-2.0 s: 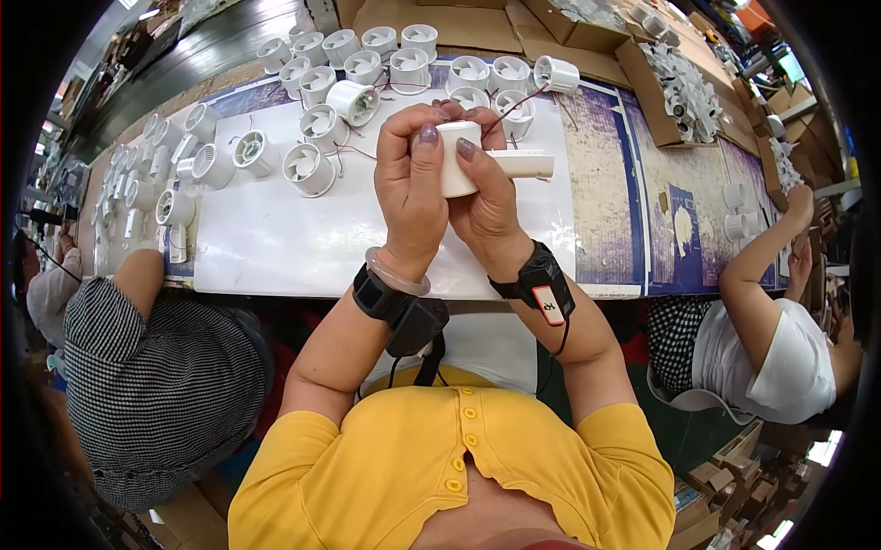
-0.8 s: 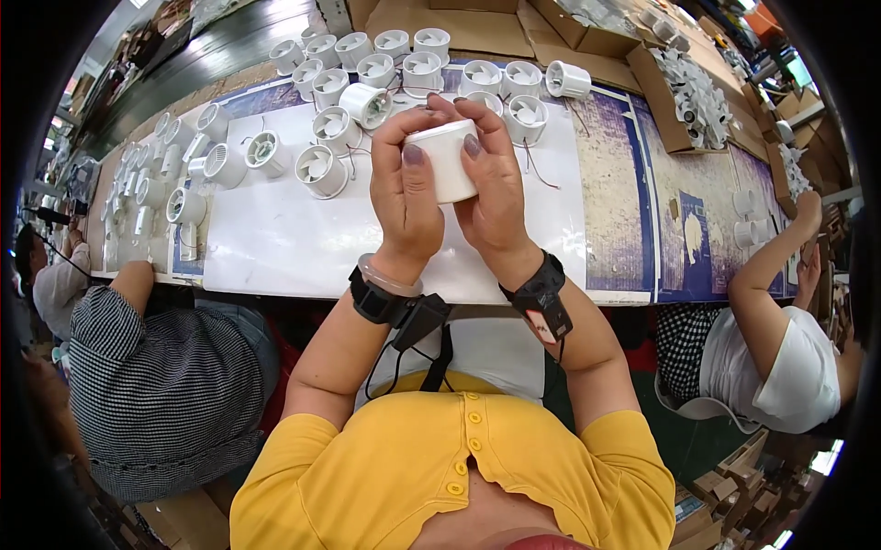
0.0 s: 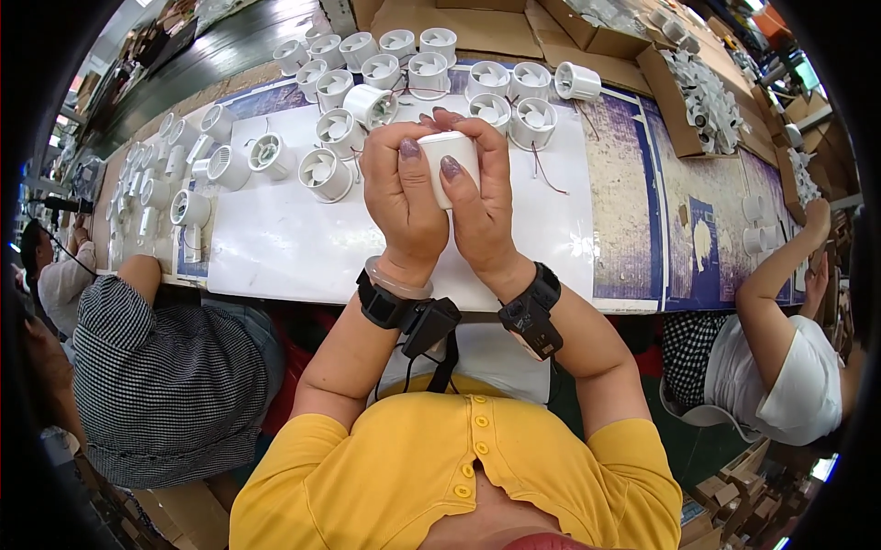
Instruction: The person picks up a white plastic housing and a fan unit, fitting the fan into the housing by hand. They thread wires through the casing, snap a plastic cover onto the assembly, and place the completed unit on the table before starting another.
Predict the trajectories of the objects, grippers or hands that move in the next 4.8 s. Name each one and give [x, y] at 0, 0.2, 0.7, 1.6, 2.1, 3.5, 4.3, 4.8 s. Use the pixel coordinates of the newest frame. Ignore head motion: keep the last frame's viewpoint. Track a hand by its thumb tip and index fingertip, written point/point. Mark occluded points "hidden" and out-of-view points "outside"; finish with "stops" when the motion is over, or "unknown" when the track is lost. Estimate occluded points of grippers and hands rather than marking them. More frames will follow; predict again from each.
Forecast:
white handheld fan assembly with wires: [449, 168] [444, 169] [444, 181] [472, 121] [453, 149] [468, 177] [507, 156] [468, 157]
left hand: [408, 146]/[425, 140] [404, 148]/[421, 139] [443, 166]/[435, 141] [390, 131]/[357, 97] [480, 161]/[436, 91] [421, 140]/[442, 133] [519, 191]/[468, 108] [429, 125]/[477, 119]
right hand: [442, 169]/[455, 124] [440, 168]/[448, 123] [471, 157]/[463, 130] [524, 116]/[514, 80] [508, 116]/[469, 100] [515, 131]/[474, 135] [545, 118]/[507, 117] [500, 121]/[478, 105]

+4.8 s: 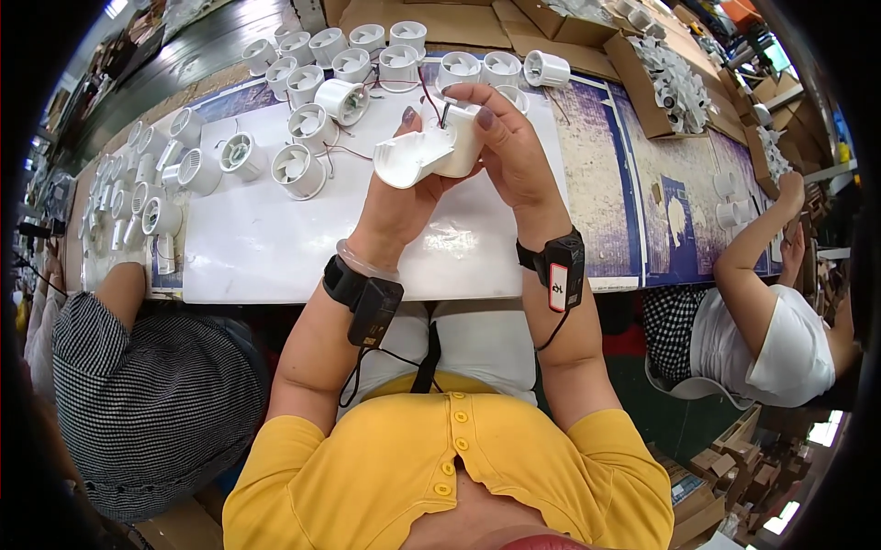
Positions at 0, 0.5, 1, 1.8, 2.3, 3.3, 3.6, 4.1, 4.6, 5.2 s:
white handheld fan assembly with wires: [443, 146] [458, 138] [480, 131] [187, 221] [184, 226] [176, 241] stops
white fan housing with grille and handle: [198, 170] [198, 170] [198, 170] [198, 170] [198, 170] [327, 135] [395, 126] [405, 135] [408, 117] [440, 157]
left hand: [404, 115]/[451, 107] [415, 114]/[457, 107] [416, 138]/[431, 124] [171, 269]/[170, 259] [176, 187]/[151, 177] [265, 95]/[335, 77] [345, 85]/[398, 80] [362, 91]/[403, 87] [362, 96]/[412, 93] [398, 125]/[451, 122]
right hand: [477, 106]/[452, 94] [484, 109]/[461, 82] [495, 118]/[497, 82] [484, 114]/[460, 84] [479, 114]/[458, 97] [439, 137]/[420, 111] [458, 156]/[440, 122] [431, 155]/[417, 138] [413, 163]/[411, 140] [571, 64]/[594, 58]

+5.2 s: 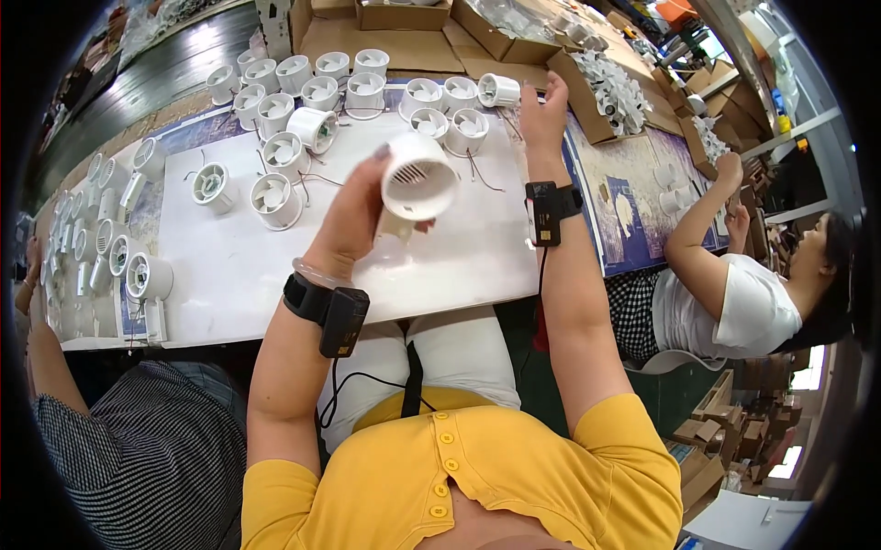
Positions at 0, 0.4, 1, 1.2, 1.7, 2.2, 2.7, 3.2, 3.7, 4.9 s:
white fan housing with grille and handle: [417, 180] [466, 216] [459, 245] [449, 240] [371, 258] [335, 157] [403, 162] [388, 159] [389, 158] [387, 136]
white cylindrical fan unit with wires: [468, 131] [468, 131] [411, 142] [396, 146] [398, 159] [467, 126] [509, 109] [514, 142] [502, 146] [450, 151]
white cylindrical fan unit with wires: [498, 91] [506, 85] [419, 99] [395, 102] [400, 94] stops
white cylindrical fan unit with wires: [421, 98] [421, 98] [355, 129] [339, 150] [331, 149] stops
white cylindrical fan unit with wires: [460, 95] [460, 95] [385, 105] [362, 118] stops
white cylindrical fan unit with wires: [428, 126] [428, 126] [377, 162] [369, 180] [405, 119] stops
left hand: [384, 152]/[428, 147] [449, 190]/[472, 183] [456, 218]/[469, 228] [441, 219]/[456, 223] [350, 216]/[406, 226] [291, 142]/[363, 133] [379, 136]/[417, 147] [348, 135]/[389, 132] [350, 133]/[390, 134] [364, 141]/[382, 116]
right hand: [524, 86]/[543, 78] [495, 97]/[520, 80] [436, 98]/[432, 88] [432, 91]/[419, 84] [391, 158]/[383, 139] [441, 134]/[442, 104] [484, 125]/[506, 88] [459, 167]/[521, 124] [460, 179]/[508, 127] [419, 189]/[449, 125]

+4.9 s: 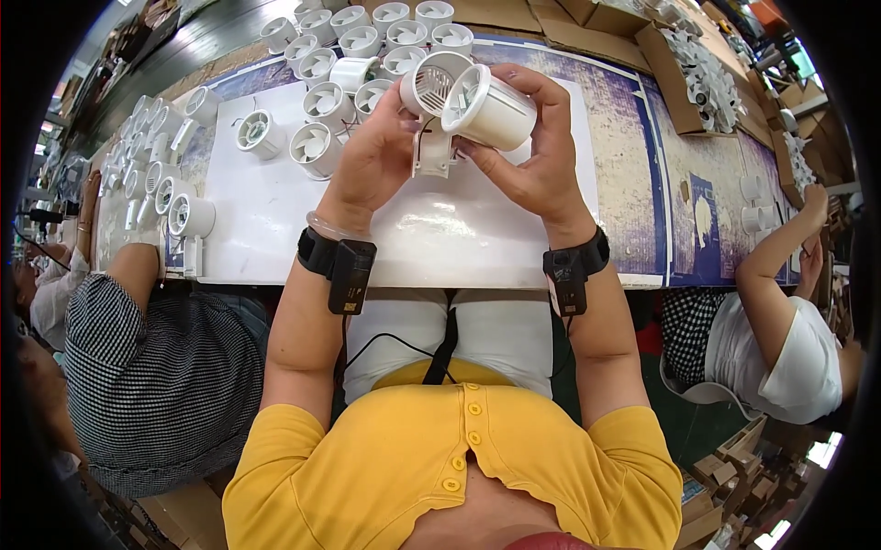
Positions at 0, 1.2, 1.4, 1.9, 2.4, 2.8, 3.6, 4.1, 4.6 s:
white fan housing with grille and handle: [435, 89] [452, 107] [453, 110] [447, 109] [449, 113] [449, 113] [459, 120] stops
white cylindrical fan unit with wires: [489, 109] [492, 171] stops
left hand: [404, 94]/[432, 69] [453, 140]/[445, 93] [450, 140]/[442, 92] [443, 140]/[436, 91] [448, 138]/[450, 103] [447, 142]/[447, 101] [440, 149]/[454, 100] [434, 152]/[454, 104] [441, 149]/[456, 104]
right hand: [466, 150]/[501, 81] [481, 139]/[474, 121] [472, 139]/[472, 118] [470, 132]/[469, 110] [471, 134]/[467, 112] [474, 139]/[466, 119] [469, 139]/[466, 126] [456, 142]/[458, 134] [458, 144]/[460, 136]

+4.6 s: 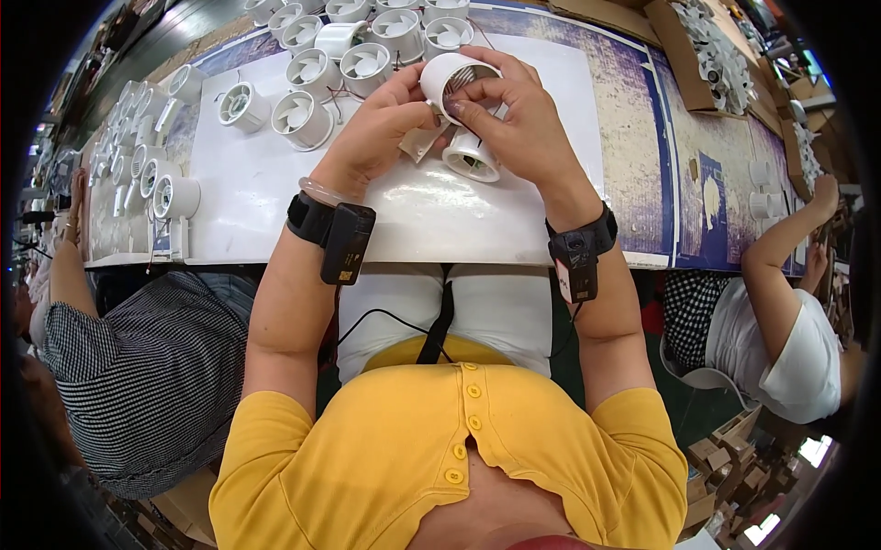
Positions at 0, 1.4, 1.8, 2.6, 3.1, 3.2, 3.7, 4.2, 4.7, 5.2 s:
white fan housing with grille and handle: [457, 88] [462, 82] [464, 78] [458, 73] [447, 56] [447, 52] [450, 62] [482, 108] [475, 109] [475, 109]
white cylindrical fan unit with wires: [472, 154] [472, 154] [472, 154] [472, 154] [472, 154] [475, 104] [521, 75] [512, 84] [502, 82] [487, 83]
left hand: [434, 114]/[451, 68] [435, 102]/[440, 56] [444, 100]/[445, 59] [440, 97]/[447, 55] [432, 86]/[427, 41] [430, 81]/[423, 39] [443, 97]/[433, 46] [464, 118]/[465, 95] [458, 127]/[455, 95] [464, 144]/[448, 115]
right hand: [453, 109]/[455, 101] [465, 107]/[460, 94] [472, 108]/[464, 94] [465, 105]/[463, 88] [480, 103]/[490, 62] [482, 119]/[496, 68] [521, 82]/[519, 50] [517, 55]/[509, 42] [490, 96]/[484, 59] [477, 101]/[473, 65]

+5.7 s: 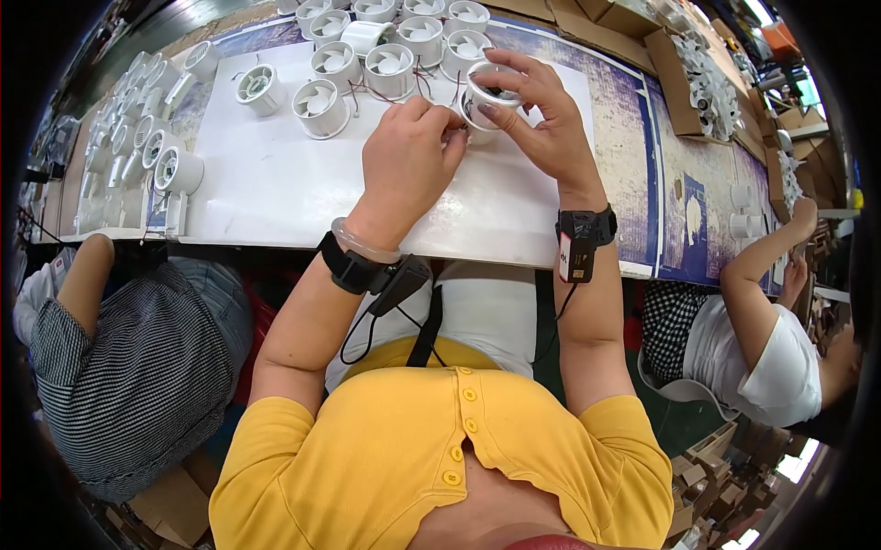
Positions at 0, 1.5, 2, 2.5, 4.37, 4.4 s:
left hand: [460, 136]/[452, 131] [435, 145]/[432, 139] [461, 140]/[451, 130] [454, 142]/[450, 136] [455, 79]/[467, 69] [454, 78]/[466, 68]
right hand: [486, 110]/[481, 80] [482, 116]/[475, 81] [483, 120]/[472, 85] [486, 124]/[473, 84] [478, 87]/[453, 78] [477, 88]/[453, 78]

